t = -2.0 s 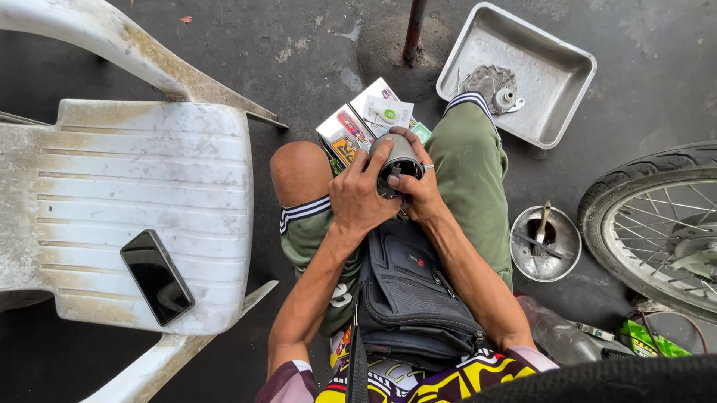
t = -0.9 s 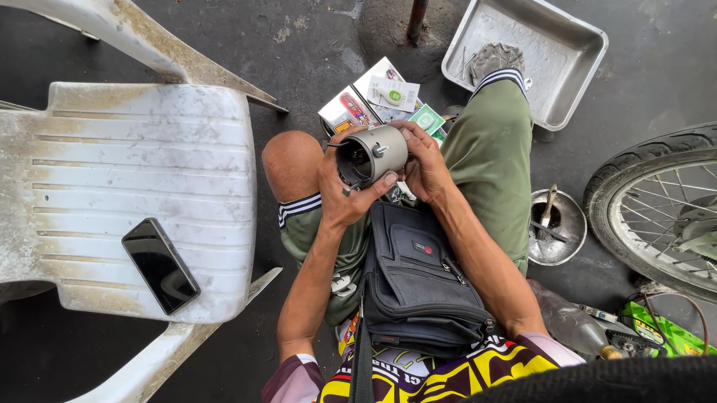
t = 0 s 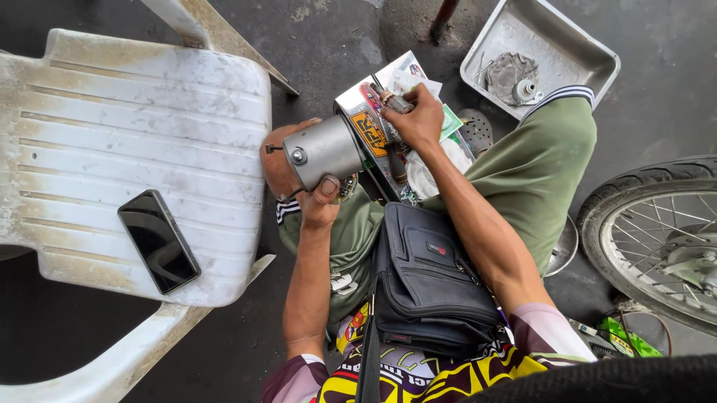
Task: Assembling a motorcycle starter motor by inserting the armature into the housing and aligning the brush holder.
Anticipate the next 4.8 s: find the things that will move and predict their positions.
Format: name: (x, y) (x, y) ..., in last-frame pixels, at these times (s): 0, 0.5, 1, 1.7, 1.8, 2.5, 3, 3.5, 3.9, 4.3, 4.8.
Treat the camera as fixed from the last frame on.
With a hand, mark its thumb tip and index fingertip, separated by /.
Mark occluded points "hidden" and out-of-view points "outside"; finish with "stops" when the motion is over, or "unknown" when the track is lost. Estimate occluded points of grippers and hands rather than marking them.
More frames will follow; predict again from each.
silver cylindrical motor housing: (323, 153) (334, 150) (381, 143) (450, 124) (447, 128) (440, 134) (441, 129) (442, 140) (443, 133) (450, 142) (454, 127)
armature with steel shaft: (393, 102) (377, 98) (392, 89) stops
round brush holder plate: hidden hidden hidden (436, 119) (440, 110) (425, 96) (400, 89) (438, 118) (444, 121) (439, 119) (435, 115)
left hand: (340, 181)/(305, 146) (350, 184)/(320, 124) (409, 169)/(374, 112) (444, 158)/(421, 72) (449, 145)/(420, 65) (417, 125)/(393, 50) (374, 97)/(391, 71) (448, 144)/(409, 64) (449, 149)/(424, 74) (447, 148)/(409, 78) (431, 142)/(402, 80)
right hand: (386, 112)/(405, 98) (375, 117)/(390, 103) (404, 82)/(414, 70) (477, 102)/(438, 90) (473, 104)/(437, 93) (468, 109)/(436, 102) (451, 114)/(443, 98) (454, 126)/(438, 98) (464, 120)/(437, 94) (460, 136)/(436, 102) (463, 121)/(444, 98)

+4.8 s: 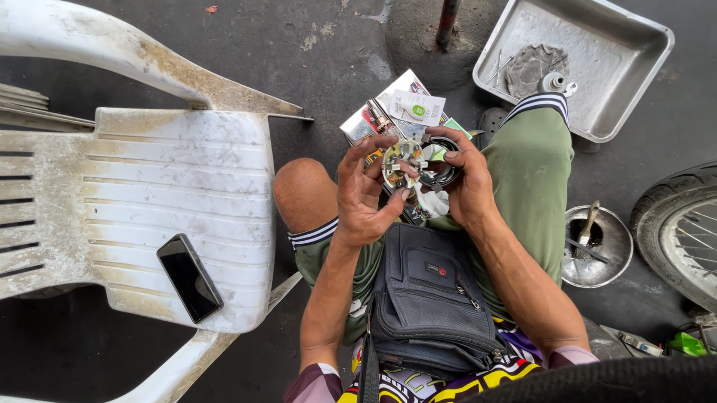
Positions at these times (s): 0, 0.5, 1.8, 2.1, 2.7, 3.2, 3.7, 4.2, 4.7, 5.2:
silver cylindrical motor housing: (440, 162) (440, 167) (437, 178) (436, 178) (431, 176) (436, 170) (431, 162) (432, 164) (426, 185) (421, 182)
round brush holder plate: (404, 166) (424, 182) (427, 184) (429, 185) (427, 181) (433, 165) (430, 164) (436, 172) (428, 189) (422, 184)
left hand: (407, 189)/(363, 139) (401, 191)/(394, 142) (407, 189)/(407, 162) (415, 195)/(414, 142) (410, 191)/(416, 153) (414, 181)/(418, 147) (428, 185)/(436, 175) (433, 189)/(418, 163) (441, 207)/(430, 154) (433, 213)/(422, 149)
right hand: (447, 158)/(429, 132) (454, 152)/(430, 132) (447, 155)/(426, 144) (448, 154)/(426, 144) (441, 144)/(422, 142) (450, 134)/(424, 139) (448, 139)/(432, 131) (455, 149)/(431, 139) (456, 155)/(441, 142) (452, 153)/(427, 134)

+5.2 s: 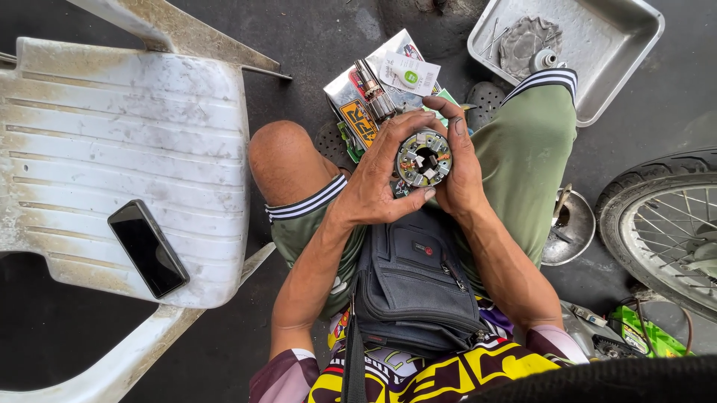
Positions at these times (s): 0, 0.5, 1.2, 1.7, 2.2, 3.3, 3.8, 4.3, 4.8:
silver cylindrical motor housing: (422, 157) (418, 164) (429, 143) (429, 137) (423, 140) (429, 156) (412, 174) (406, 162) (409, 159)
round brush holder plate: (423, 159) (420, 173) (429, 163) (430, 148) (424, 142) (431, 167) (420, 174) (412, 153) (413, 149)
left hand: (435, 191)/(431, 119) (436, 203)/(429, 142) (435, 193)/(430, 138) (431, 175)/(421, 130) (425, 166)/(406, 116) (442, 196)/(429, 135) (435, 207)/(433, 140) (429, 186)/(415, 121) (398, 171)/(413, 113)
right hand: (459, 126)/(430, 103) (458, 137)/(434, 108) (474, 132)/(458, 99) (473, 122)/(463, 92) (466, 120)/(457, 93) (474, 136)/(452, 103) (453, 137)/(430, 104) (447, 129)/(416, 106) (446, 128)/(418, 105)

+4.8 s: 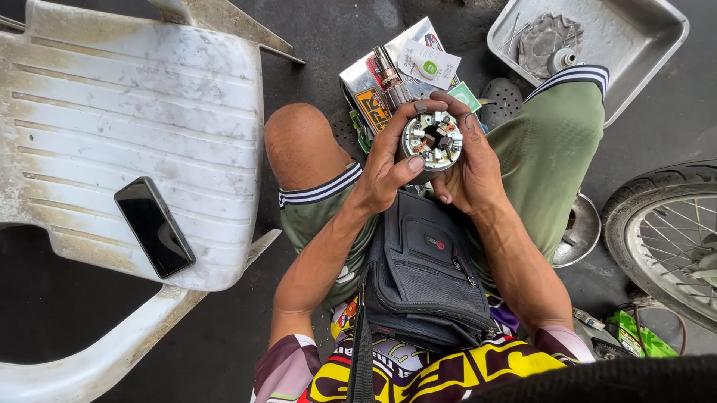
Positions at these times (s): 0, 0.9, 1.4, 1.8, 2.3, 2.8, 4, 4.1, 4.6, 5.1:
silver cylindrical motor housing: (428, 149) (422, 152) (424, 154) (428, 168) (418, 185) (397, 176) (415, 180) (414, 180) (418, 178) (423, 186)
round brush holder plate: (432, 139) (426, 144) (426, 148) (429, 168) (420, 188) (403, 175) (417, 178) (417, 179) (421, 182) (428, 185)
left hand: (419, 159)/(438, 100) (400, 144)/(428, 98) (396, 149)/(428, 107) (440, 224)/(449, 138) (452, 210)/(451, 164) (439, 183)/(425, 144) (434, 188)/(437, 145) (432, 186)/(436, 145) (436, 190)/(444, 150) (441, 196)/(445, 160)
right hand: (466, 119)/(438, 94) (453, 171)/(432, 105) (447, 185)/(428, 107) (436, 201)/(437, 104) (454, 214)/(433, 95) (423, 193)/(427, 176) (427, 192)/(426, 179) (431, 191)/(426, 176) (430, 194)/(430, 188) (449, 202)/(434, 188)

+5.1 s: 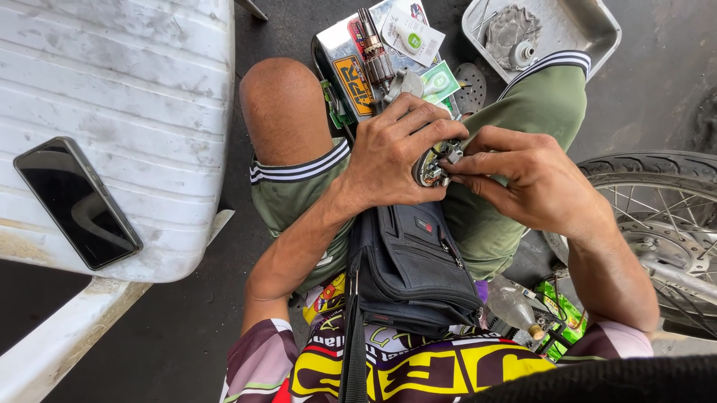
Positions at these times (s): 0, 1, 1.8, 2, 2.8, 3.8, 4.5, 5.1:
left hand: (446, 175)/(462, 136) (450, 173)/(465, 133) (452, 181)/(470, 141) (458, 187)/(471, 137) (472, 195)/(467, 141) (456, 197)/(476, 145) (460, 200)/(470, 156) (465, 198)/(465, 156)
right hand: (461, 181)/(445, 165) (458, 178)/(456, 169) (461, 189)/(453, 174) (464, 182)/(450, 164) (465, 179)/(475, 178) (461, 177)/(447, 169) (468, 176)/(453, 167) (469, 170)/(454, 155)

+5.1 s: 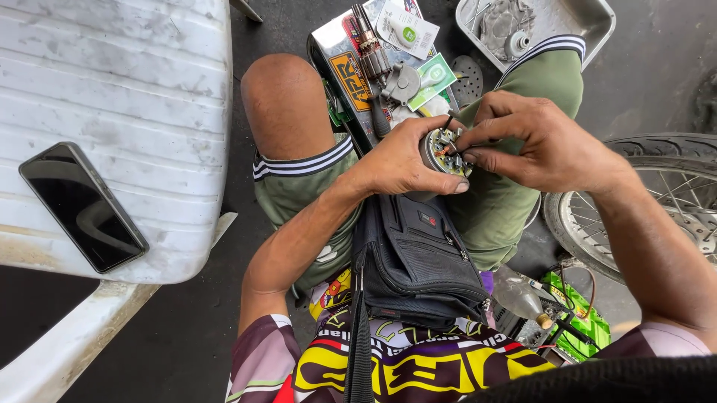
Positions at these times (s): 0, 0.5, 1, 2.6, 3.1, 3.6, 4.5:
silver cylindrical motor housing: (439, 158) (436, 143) (436, 137) (432, 154) (436, 160) (439, 164) (444, 141)
round brush holder plate: (449, 151) (445, 134) (444, 132) (438, 135) (448, 139) (453, 152) (449, 137)
left hand: (466, 188)/(465, 147) (466, 166)/(464, 126) (463, 161)/(457, 120) (464, 155)/(456, 130) (469, 160)/(465, 138) (474, 172)/(470, 150) (478, 163)/(471, 106)
right hand: (469, 160)/(453, 147) (467, 155)/(459, 130) (461, 150)/(452, 121) (473, 150)/(477, 159) unknown

